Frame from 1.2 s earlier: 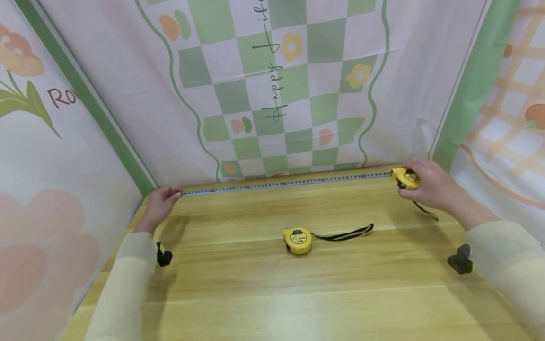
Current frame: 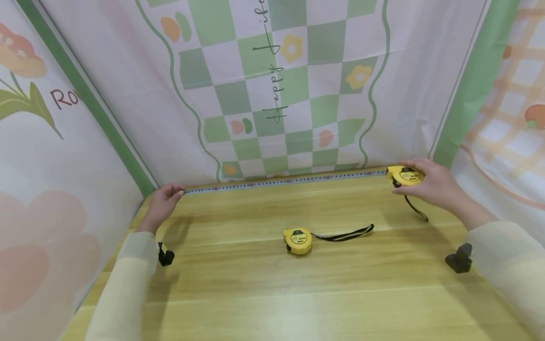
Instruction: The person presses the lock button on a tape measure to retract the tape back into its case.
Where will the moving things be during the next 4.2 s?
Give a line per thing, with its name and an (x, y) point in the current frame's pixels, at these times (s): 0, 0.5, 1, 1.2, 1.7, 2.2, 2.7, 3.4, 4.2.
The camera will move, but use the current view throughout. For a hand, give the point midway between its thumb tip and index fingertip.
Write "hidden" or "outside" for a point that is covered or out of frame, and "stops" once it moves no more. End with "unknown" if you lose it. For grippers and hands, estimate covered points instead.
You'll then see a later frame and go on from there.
yellow tape measure with black strap: (406, 175) (407, 174) (407, 174) (406, 175) (404, 176) (403, 176) (401, 176) (398, 175) (394, 176)
left hand: (195, 190) (196, 190) (198, 189) (198, 189) (201, 188) (202, 187) (204, 187) (208, 186) (212, 186)

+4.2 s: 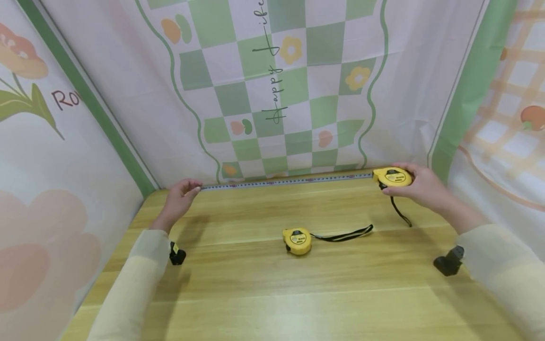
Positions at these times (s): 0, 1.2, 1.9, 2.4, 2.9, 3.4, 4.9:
yellow tape measure with black strap: (393, 176) (385, 176) (385, 177) (382, 178) (381, 176) (379, 176) (370, 176)
left hand: (212, 186) (221, 185) (225, 184) (227, 185) (229, 185) (232, 185) (239, 184)
right hand: (399, 177) (391, 176) (391, 177) (388, 177) (387, 175) (385, 175) (376, 175)

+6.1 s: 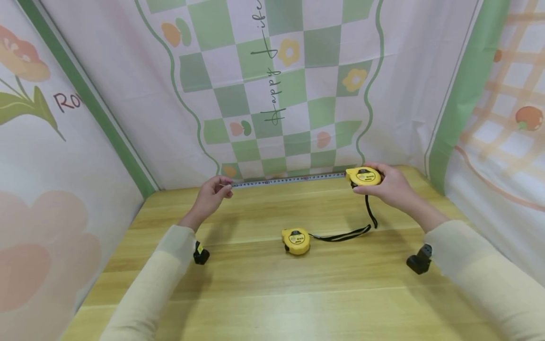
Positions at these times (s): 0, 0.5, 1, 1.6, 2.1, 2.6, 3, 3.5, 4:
yellow tape measure with black strap: (364, 176) (362, 176) (359, 176) (357, 176) (356, 178) (353, 178) (350, 178) stops
left hand: (243, 185) (246, 185) (247, 185) (250, 184) (253, 184) (255, 184) (257, 184) (261, 184) (264, 184)

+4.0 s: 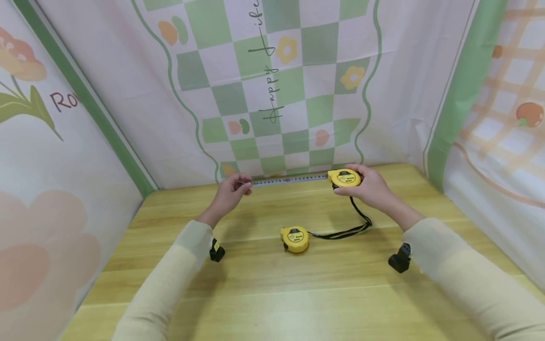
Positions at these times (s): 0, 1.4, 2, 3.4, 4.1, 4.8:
yellow tape measure with black strap: (345, 178) (338, 180) (334, 180) (325, 181) (321, 182) (318, 183)
left hand: (262, 183) (267, 183) (269, 184) (276, 184) (280, 184) (283, 185)
right hand: (351, 177) (344, 179) (340, 178) (331, 180) (327, 181) (321, 182)

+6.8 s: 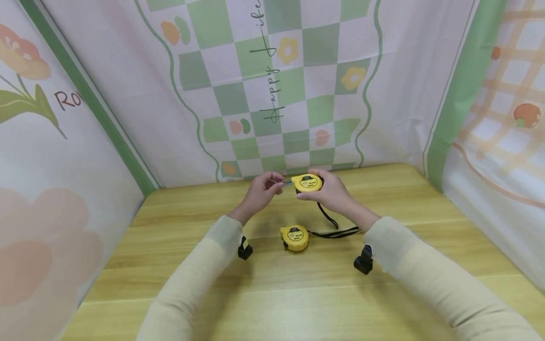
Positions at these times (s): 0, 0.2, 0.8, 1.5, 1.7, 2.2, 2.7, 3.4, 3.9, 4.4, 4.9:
yellow tape measure with black strap: (307, 183) (306, 183) (302, 184) (302, 184) (302, 184) (303, 186) (301, 188) (297, 191) (295, 197) (294, 201) (293, 205)
left hand: (295, 183) (296, 183) (298, 182) (299, 182) (301, 184) (302, 186) (302, 189) (301, 193) (298, 199) (297, 203) (296, 207)
right hand: (314, 182) (313, 183) (309, 184) (308, 185) (308, 184) (309, 185) (308, 187) (305, 191) (304, 198) (305, 202) (303, 205)

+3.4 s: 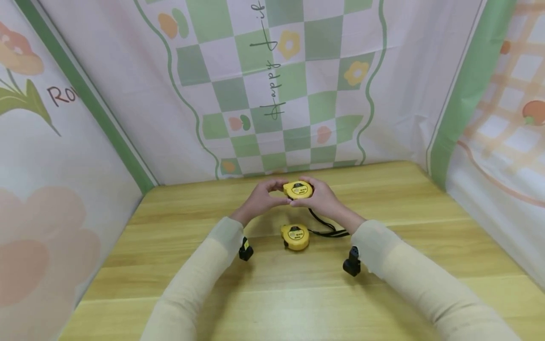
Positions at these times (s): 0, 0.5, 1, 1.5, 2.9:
yellow tape measure with black strap: (298, 189) (296, 196) (295, 200) (294, 204) (293, 207)
left hand: (302, 192) (299, 198) (298, 201) (297, 205) (297, 208)
right hand: (306, 189) (305, 196) (306, 200) (304, 204) (305, 207)

